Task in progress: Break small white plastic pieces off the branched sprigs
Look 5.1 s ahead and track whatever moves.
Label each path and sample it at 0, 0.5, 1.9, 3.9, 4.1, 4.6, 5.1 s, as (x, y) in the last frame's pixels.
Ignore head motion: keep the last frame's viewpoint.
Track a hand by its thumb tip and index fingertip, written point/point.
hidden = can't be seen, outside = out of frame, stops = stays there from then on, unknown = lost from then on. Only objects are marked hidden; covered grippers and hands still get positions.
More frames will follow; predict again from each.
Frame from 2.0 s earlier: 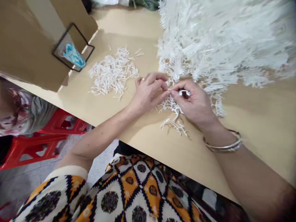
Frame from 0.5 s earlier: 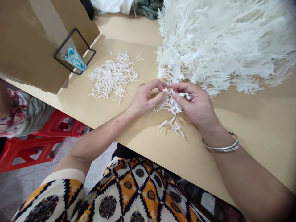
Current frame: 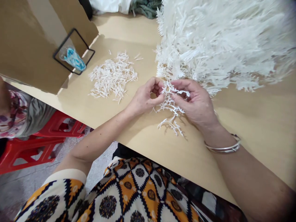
white branched plastic sprig: (172, 101) (175, 102) (174, 104) (182, 102) (178, 104) (174, 104) (181, 102)
left hand: (165, 95)/(162, 90) (172, 96)/(161, 96) (170, 97)/(164, 98) (166, 88)/(161, 80) (174, 100)/(168, 91) (173, 96)/(165, 99) (154, 78)/(150, 80)
right hand: (169, 96)/(171, 84) (168, 96)/(170, 86) (166, 89)/(173, 90) (179, 90)/(185, 84) (175, 91)/(182, 87) (171, 92)/(176, 90) (184, 84)/(190, 82)

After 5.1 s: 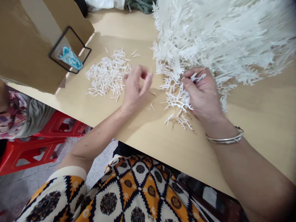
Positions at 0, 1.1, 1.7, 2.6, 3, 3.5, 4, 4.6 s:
white branched plastic sprig: (179, 97) (172, 97) (164, 92) (165, 89) (163, 92) (164, 93) (160, 94) (160, 94)
left hand: (149, 74)/(147, 76) (164, 87)/(160, 91) (160, 77)/(156, 82) (160, 83)/(152, 76) (165, 91)/(158, 82) (169, 91)/(161, 90) (163, 89)/(155, 92) (137, 71)/(130, 62)
right hand: (180, 80)/(186, 77) (174, 86)/(175, 70) (161, 95)/(169, 85) (169, 97)/(172, 78) (162, 93)/(164, 92) (165, 92)/(164, 92) (160, 94)/(159, 94) (164, 93)/(164, 93)

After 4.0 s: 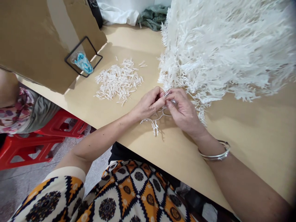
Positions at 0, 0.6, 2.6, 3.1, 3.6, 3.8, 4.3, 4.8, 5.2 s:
white branched plastic sprig: (166, 103) (165, 103) (178, 106) (174, 104) (173, 104) (172, 105) (170, 106) (171, 107) (176, 111)
left hand: (168, 98)/(161, 101) (146, 80)/(140, 72) (182, 115)/(172, 107) (172, 95)/(169, 96) (169, 90)/(169, 95) (174, 97)/(172, 96) (170, 94)/(168, 95) (174, 99)/(168, 103) (177, 111)/(176, 110)

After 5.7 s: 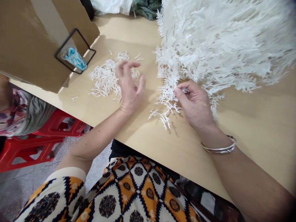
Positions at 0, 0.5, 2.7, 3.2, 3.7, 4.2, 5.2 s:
white branched plastic sprig: (170, 99) (169, 102) (166, 99) (170, 102) (167, 103) (164, 102) (166, 105)
left hand: (148, 76)/(140, 68) (172, 93)/(163, 94) (166, 88)/(162, 91) (175, 98)/(168, 91) (172, 91)/(167, 92) (163, 84)/(158, 89) (166, 85)/(160, 86)
right hand: (173, 90)/(174, 93) (171, 92)/(171, 94) (168, 98)/(169, 87) (171, 92)/(173, 92) (166, 95)/(168, 97) (162, 94)/(167, 96) (164, 96)/(169, 96)

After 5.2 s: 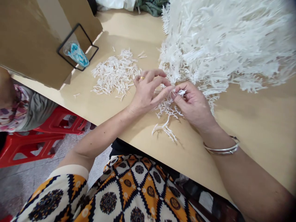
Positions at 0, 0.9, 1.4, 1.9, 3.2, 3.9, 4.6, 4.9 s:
white branched plastic sprig: (170, 104) (169, 103) (168, 102) (169, 103) (169, 103) (181, 100) stops
left hand: (170, 84)/(165, 84) (157, 82)/(158, 85) (166, 84)/(165, 80) (165, 87)/(163, 89) (169, 93)/(165, 94) (160, 108)/(159, 105) (172, 120)/(165, 113) (148, 83)/(142, 83)
right hand: (168, 95)/(173, 95) (166, 98)/(170, 101) (170, 95)/(174, 93) (168, 96)/(170, 97) (170, 95)/(171, 95) (183, 84)/(187, 89) (181, 86)/(185, 90) (181, 95)/(183, 88)

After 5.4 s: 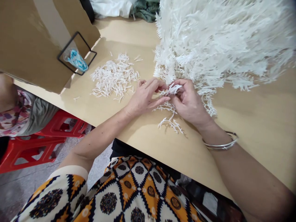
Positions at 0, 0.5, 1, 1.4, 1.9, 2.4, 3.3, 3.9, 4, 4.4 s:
white branched plastic sprig: (172, 101) (167, 100) (169, 102) (170, 101) (168, 102) (168, 101) (170, 100) (165, 102) stops
left hand: (172, 98)/(165, 90) (163, 92)/(164, 87) (164, 95)/(167, 89) (168, 94)/(164, 92) (166, 90)/(162, 89) (164, 90)/(159, 93) (163, 89)/(159, 86) (159, 89)/(158, 92) stops
right hand: (169, 98)/(172, 84) (168, 97)/(163, 83) (164, 95)/(168, 92) (162, 97)/(166, 92) (165, 89)/(170, 91) (164, 90)/(169, 92) (171, 91)/(175, 87) (164, 95)/(170, 93) stops

